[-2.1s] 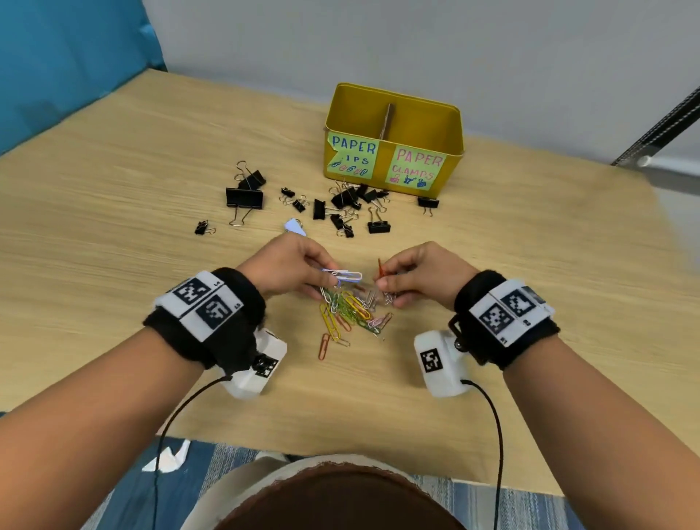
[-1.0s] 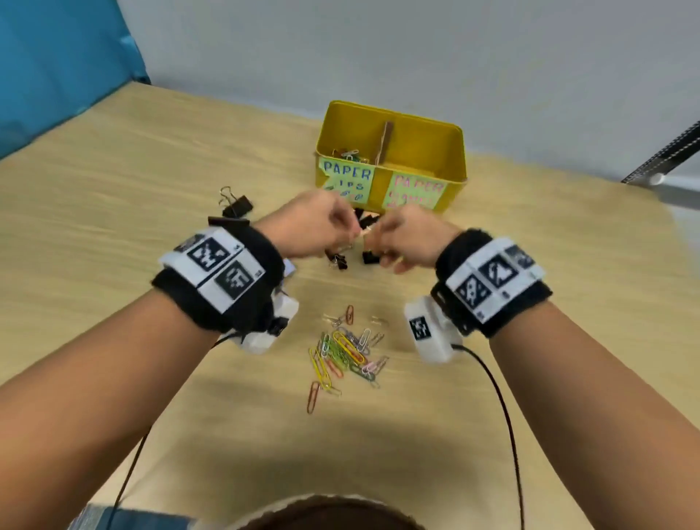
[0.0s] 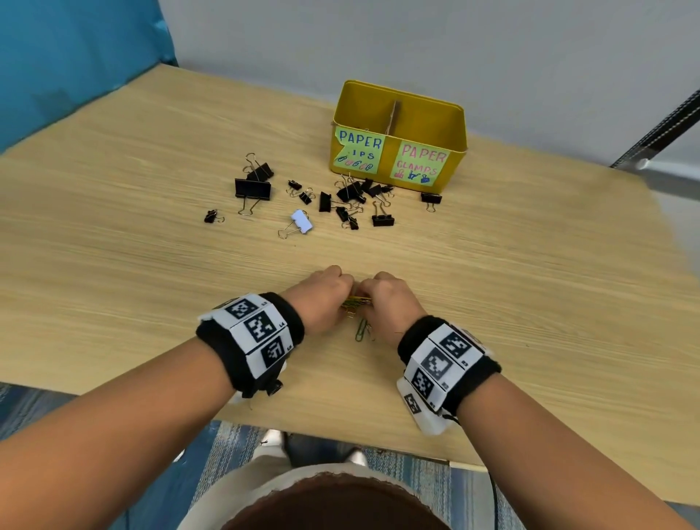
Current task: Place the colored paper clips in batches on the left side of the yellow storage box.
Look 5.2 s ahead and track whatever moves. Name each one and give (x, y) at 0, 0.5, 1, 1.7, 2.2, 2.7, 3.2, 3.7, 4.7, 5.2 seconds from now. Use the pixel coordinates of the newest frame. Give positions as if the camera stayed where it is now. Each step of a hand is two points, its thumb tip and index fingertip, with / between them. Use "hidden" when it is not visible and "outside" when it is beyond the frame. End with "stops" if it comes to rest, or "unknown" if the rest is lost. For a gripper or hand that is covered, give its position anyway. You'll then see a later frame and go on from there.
bunch of colored paper clips: (355, 302) (362, 266) (372, 90) (360, 122) hidden hidden hidden hidden hidden hidden
green paper clip: (361, 330) (361, 330) (361, 330) (361, 330) (361, 327) (359, 330) (359, 330) (359, 330) (385, 292) (404, 290)
yellow paper clip: hidden (361, 290) (361, 290) (361, 290) (368, 316) (355, 315) (355, 315) (355, 315) hidden hidden
left hand: (344, 303)/(351, 291) (353, 271)/(358, 267) (363, 95)/(365, 91) (352, 251)/(363, 246) (326, 276)/(344, 264) (346, 271)/(334, 241) (328, 274)/(339, 267) (331, 296)/(324, 290) (327, 294)/(330, 292) (323, 271)/(340, 277)
right hand: (364, 303)/(351, 287) (368, 273)/(366, 268) (378, 97)/(373, 87) (375, 229)/(363, 236) (347, 347)/(351, 291) (372, 315)/(364, 304) (378, 306)/(369, 306) (363, 287)/(372, 309) (379, 284)/(385, 295) (399, 277)/(388, 279)

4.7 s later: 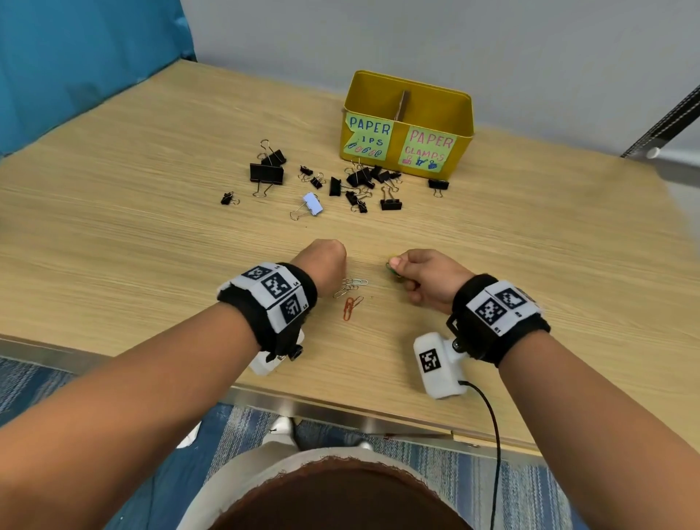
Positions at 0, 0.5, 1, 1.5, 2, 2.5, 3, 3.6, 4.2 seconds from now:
green paper clip: (392, 269) (411, 267) hidden hidden hidden hidden hidden hidden hidden
silver paper clip: hidden hidden hidden (360, 304) (360, 304) (360, 304) (360, 304) (369, 271) (377, 237)
left hand: (336, 272)/(339, 271) (333, 249)/(349, 254) (356, 269)/(358, 267) (352, 284)/(344, 281) (334, 243)/(322, 251) (332, 264)/(347, 265) (346, 309)/(344, 302) (332, 265)/(327, 273) (337, 236)/(347, 239)
right hand: (387, 261)/(392, 271) (406, 255)/(395, 257) (378, 279)/(375, 297) (382, 287)/(379, 304) (352, 282)/(360, 275) (361, 283)/(371, 277) (371, 281)/(378, 286) (353, 306)/(361, 296) (381, 242)/(378, 243)

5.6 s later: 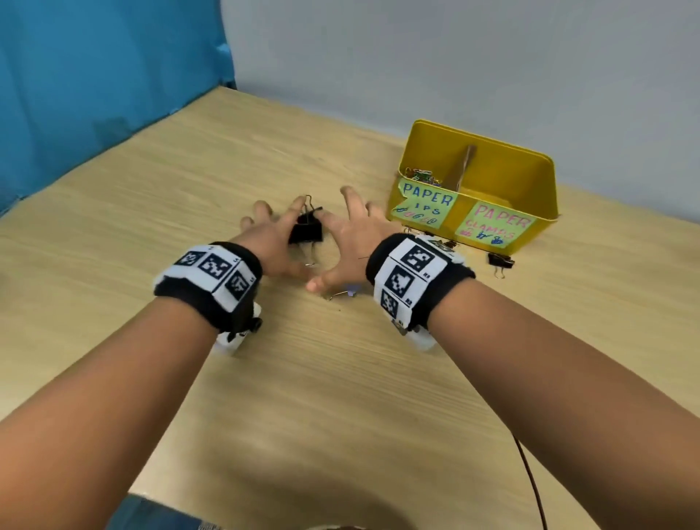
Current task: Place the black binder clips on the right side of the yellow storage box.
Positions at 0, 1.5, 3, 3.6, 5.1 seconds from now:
large black binder clip: (306, 232) (532, 165) hidden hidden hidden
black binder clip: (500, 261) (500, 261) (448, 318) hidden hidden
bunch of black binder clips: (411, 251) (411, 251) (411, 251) hidden (479, 174)
left hand: (313, 280)/(305, 194) (514, 179)/(529, 157) (413, 318)/(414, 287) (538, 178)/(506, 135) (461, 197)/(476, 166)
right hand: (308, 284)/(320, 208) (557, 181)/(537, 158) (453, 325)/(445, 308) (521, 146)/(525, 146) (534, 162)/(537, 153)

